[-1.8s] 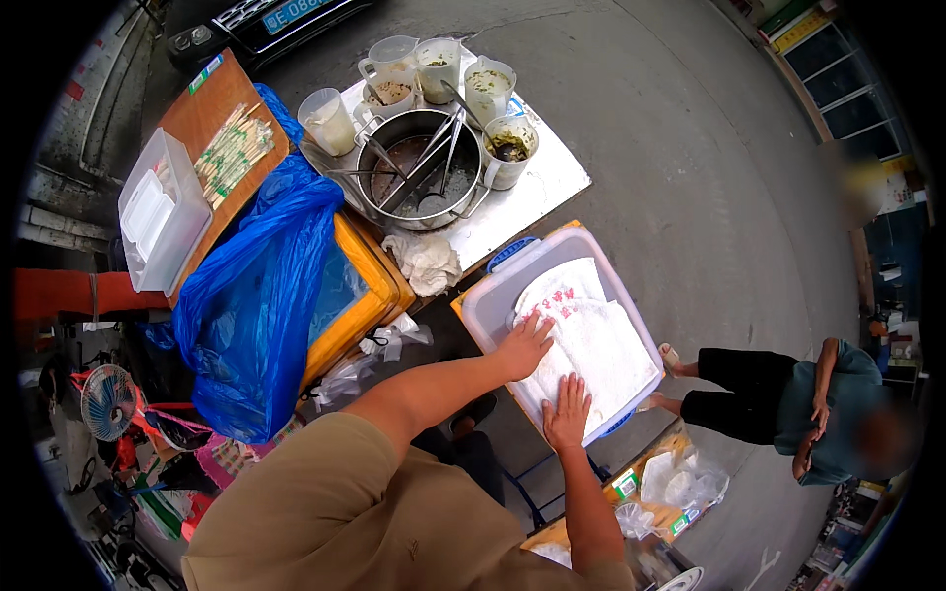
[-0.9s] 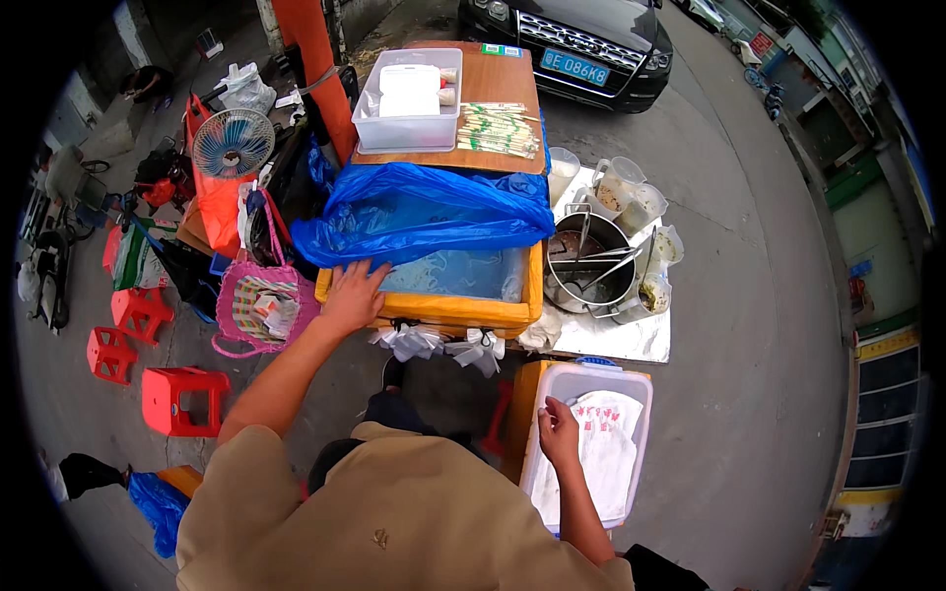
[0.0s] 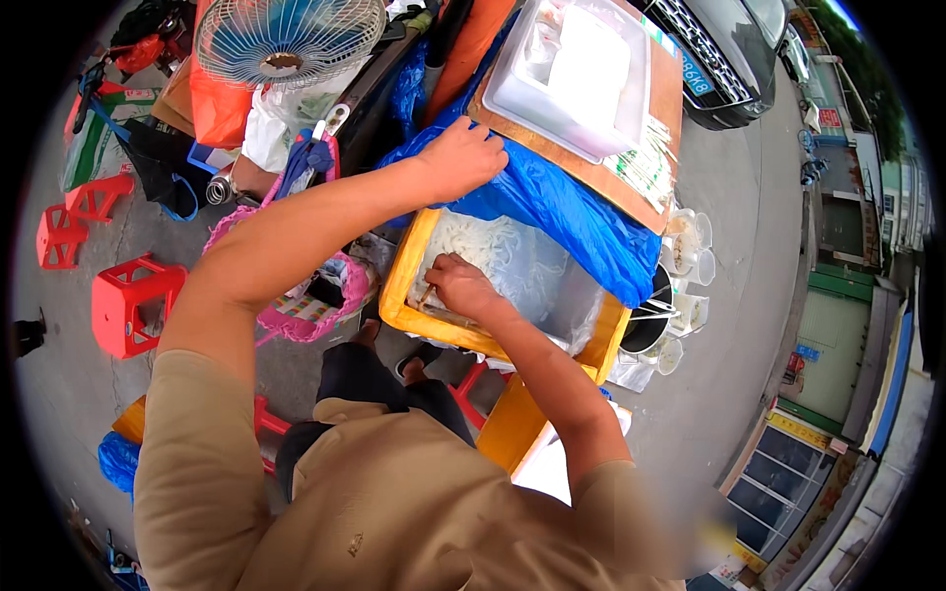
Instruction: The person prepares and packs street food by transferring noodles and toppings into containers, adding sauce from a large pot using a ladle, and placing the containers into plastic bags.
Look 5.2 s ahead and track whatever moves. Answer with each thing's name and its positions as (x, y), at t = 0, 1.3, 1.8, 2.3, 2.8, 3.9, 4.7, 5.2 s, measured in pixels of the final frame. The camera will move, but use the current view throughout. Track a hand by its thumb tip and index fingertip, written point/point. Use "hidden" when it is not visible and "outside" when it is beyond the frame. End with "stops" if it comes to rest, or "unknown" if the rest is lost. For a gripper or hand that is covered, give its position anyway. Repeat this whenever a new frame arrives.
blue plastic sheet: (554, 204) (591, 178) (576, 160) (561, 144) (549, 149) (581, 201) (568, 192) (568, 193)
pair of long wooden chopsticks: (427, 294) hidden (535, 199) (519, 206) (518, 197) (519, 268) (525, 247) (529, 233)
left hand: (488, 166)/(496, 157) (503, 214)/(506, 199) unknown
right hand: (440, 289)/(431, 280) (619, 195)/(622, 191) (526, 197)/(523, 188) (516, 208)/(510, 204) (512, 188)/(502, 175) (509, 264)/(510, 261) (555, 239)/(559, 235) (518, 233)/(516, 229)

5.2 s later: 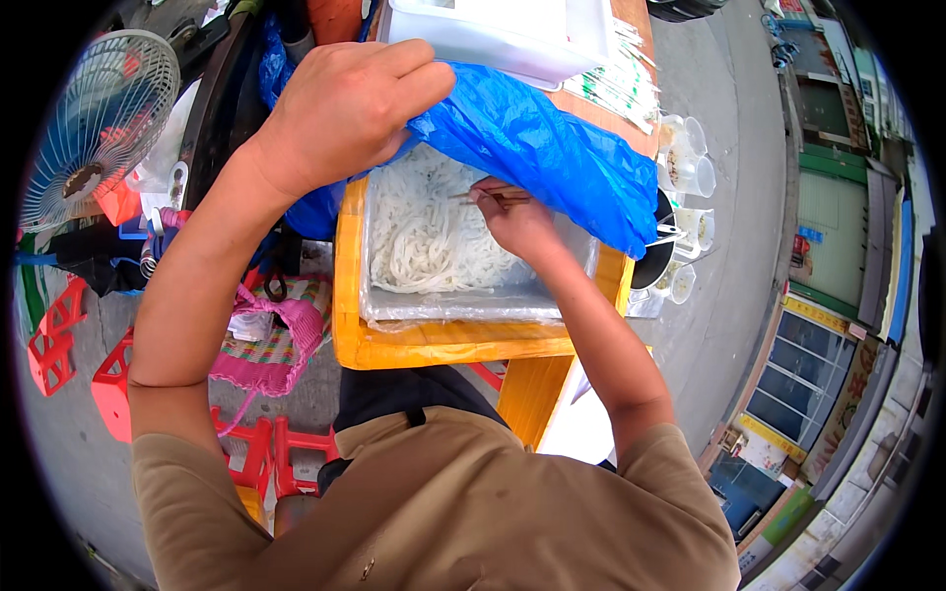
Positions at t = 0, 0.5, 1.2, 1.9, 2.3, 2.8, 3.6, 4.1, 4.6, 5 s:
blue plastic sheet: (525, 143) (542, 141) (521, 142) (528, 161) (531, 159) (535, 157) (493, 246) (527, 222) stops
pair of long wooden chopsticks: (491, 197) (494, 175) (515, 256) (480, 284) (503, 254) (405, 295) hidden hidden hidden hidden
left hand: (404, 95)/(426, 84) (409, 100)/(420, 91) (396, 103)/(416, 88) (410, 109)/(422, 102) (410, 116)/(426, 107) (391, 145)/(402, 107) (418, 407)/(442, 392) (476, 431)/(488, 417) (560, 403)/(576, 401) (544, 397)/(571, 392)
right hand: (476, 200)/(473, 194) (496, 164)/(495, 162) (507, 253)/(504, 253) (483, 281)/(479, 278) (494, 250)/(494, 249) (410, 289)/(411, 266) (554, 372)/(544, 372) (561, 424)/(553, 416) (567, 423)/(561, 412) (570, 431)/(578, 425)

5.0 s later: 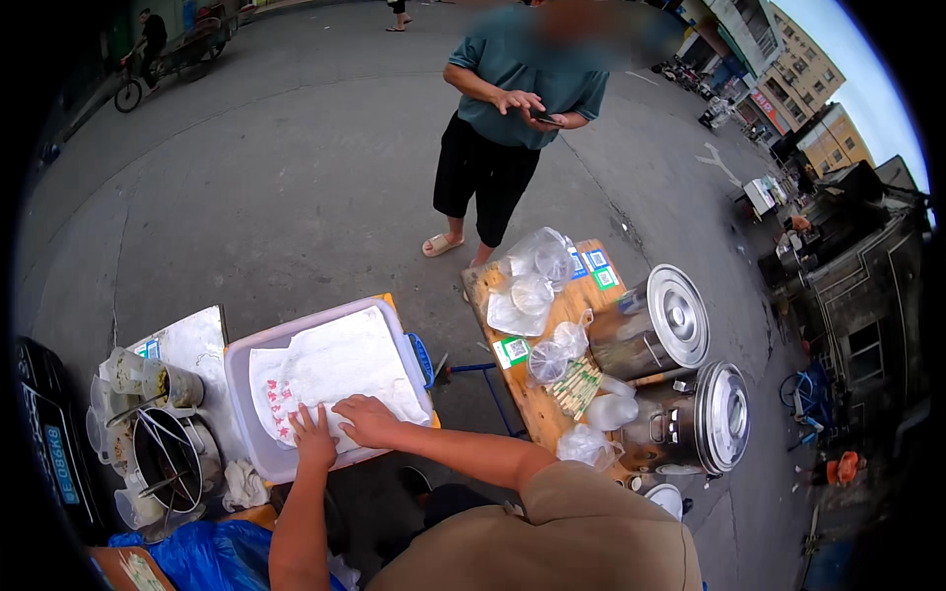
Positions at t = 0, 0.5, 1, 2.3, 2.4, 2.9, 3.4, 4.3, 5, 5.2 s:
blue plastic sheet: (214, 558) (214, 558) (214, 558) (214, 558) (214, 558) (214, 558) (214, 558) (214, 558) outside outside
left hand: (339, 442)/(320, 407) (327, 442)/(310, 404) (358, 480)/(350, 454) (450, 579)/(445, 569) (434, 576)/(430, 569) (366, 550)/(362, 547) (352, 548)/(350, 543) (381, 587)/(383, 584) outside outside
right hand: (344, 428)/(338, 409) (391, 455)/(383, 423) (500, 553)/(507, 558) (518, 576)/(521, 578) (511, 567)/(515, 567) (488, 520)/(486, 522) (379, 439)/(381, 420) (351, 440)/(333, 392) (274, 572)/(234, 564) (241, 558)/(231, 553)

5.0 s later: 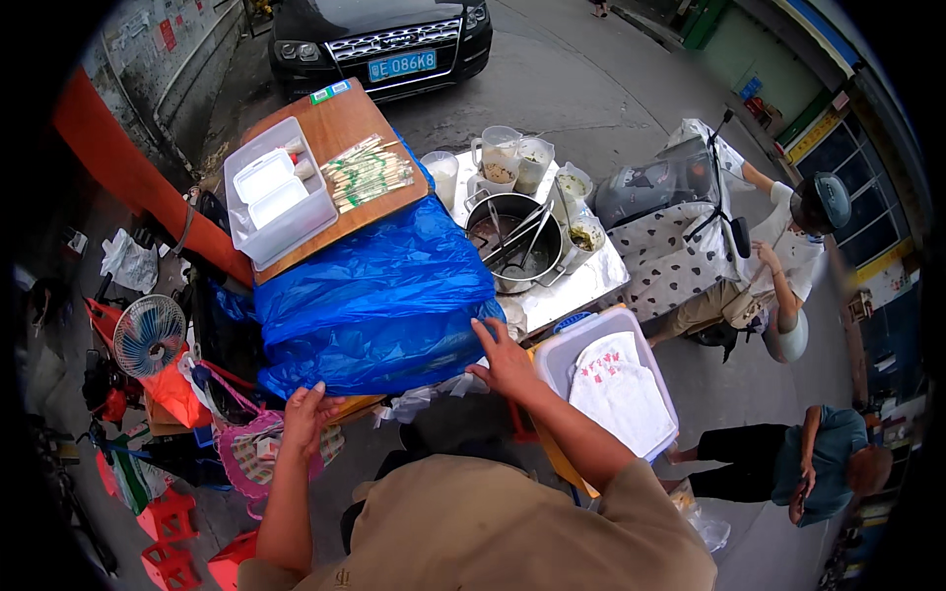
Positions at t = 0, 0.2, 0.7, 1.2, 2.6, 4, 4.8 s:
blue plastic sheet: (381, 307) (368, 295) (372, 252) (338, 266) stops
pair of long wooden chopsticks: hidden hidden (342, 358) (332, 387) (373, 341) (326, 295) (366, 325)
white foam clamshell box: (270, 188) (270, 188) (270, 188) (262, 192) (261, 402) (289, 333) (255, 353)
portion of white rice noodles: hidden hidden hidden hidden (354, 369) (326, 352) (300, 382)
left hand: (320, 385)/(321, 393) (310, 335)/(312, 341) (285, 272)/(280, 275) (250, 224)/(245, 229) (253, 412)/(260, 409) (270, 343)/(300, 334) (235, 381)/(267, 366)
right hand: (472, 367)/(478, 324) (466, 325)/(470, 314) (457, 190)/(462, 184) (341, 373)/(331, 370) (368, 337)/(367, 340) (330, 285)/(334, 289) (374, 314)/(372, 319)

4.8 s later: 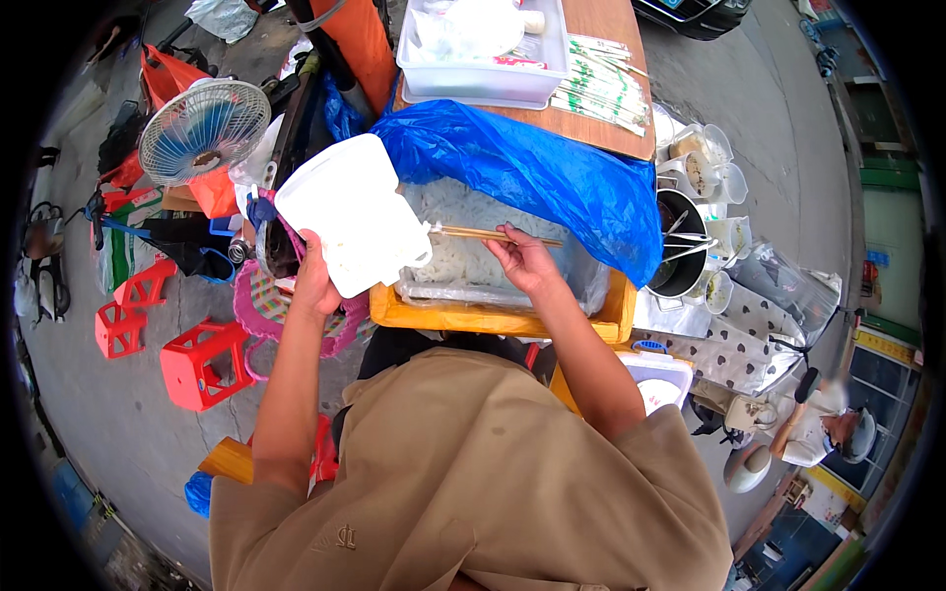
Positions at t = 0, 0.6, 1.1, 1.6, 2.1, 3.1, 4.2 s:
pair of long wooden chopsticks: (495, 235) (511, 225) (525, 240) (543, 261) (563, 266) (539, 228) (531, 320)
white foam clamshell box: (355, 214) (368, 217) (374, 217) (411, 216) (434, 225) (387, 239) (432, 243)
portion of white rice noodles: (377, 247) (380, 248) (394, 245) (428, 250) (443, 247) (397, 259) (443, 256)
left hand: (303, 228)/(350, 217) (314, 222)/(361, 220) (323, 213)/(370, 212) (364, 208)/(408, 209) (359, 199)/(437, 207) (314, 232)/(389, 222) (357, 203)/(435, 206)
right hand: (508, 227)/(501, 228) (506, 212)/(504, 213) (546, 237)/(540, 238) (587, 259)/(575, 254) (566, 248)/(559, 251) (567, 225)/(568, 218) (531, 313)/(527, 304)

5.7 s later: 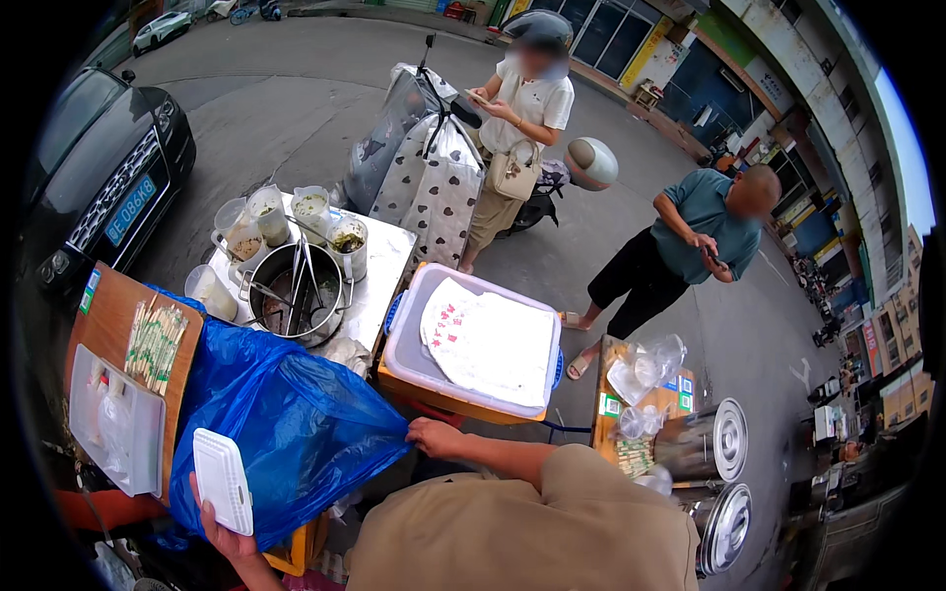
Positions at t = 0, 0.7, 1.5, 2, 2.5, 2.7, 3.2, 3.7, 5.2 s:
blue plastic sheet: (281, 428) (254, 465) stops
white foam clamshell box: (223, 480) (288, 378) (280, 331) stops
small metal ladle: (321, 233) (321, 233) (321, 233) (321, 233) (306, 226) (319, 224) (324, 177) (224, 213) (219, 241)
left hand: (206, 504)/(193, 472) (271, 384)/(266, 362) (257, 335)/(260, 321) (258, 337)/(264, 324) (259, 334)/(265, 320) (260, 336)/(267, 321) (261, 337)/(269, 323) (268, 339)/(276, 325) (268, 340)/(277, 327)
right hand: (417, 444)/(405, 438) (432, 378)/(430, 362) (380, 364)/(381, 354) (333, 293)/(335, 285) (308, 238)/(311, 228) (319, 230)/(328, 224) (345, 151)/(348, 161) (231, 214)/(232, 213) (221, 237)/(224, 241)

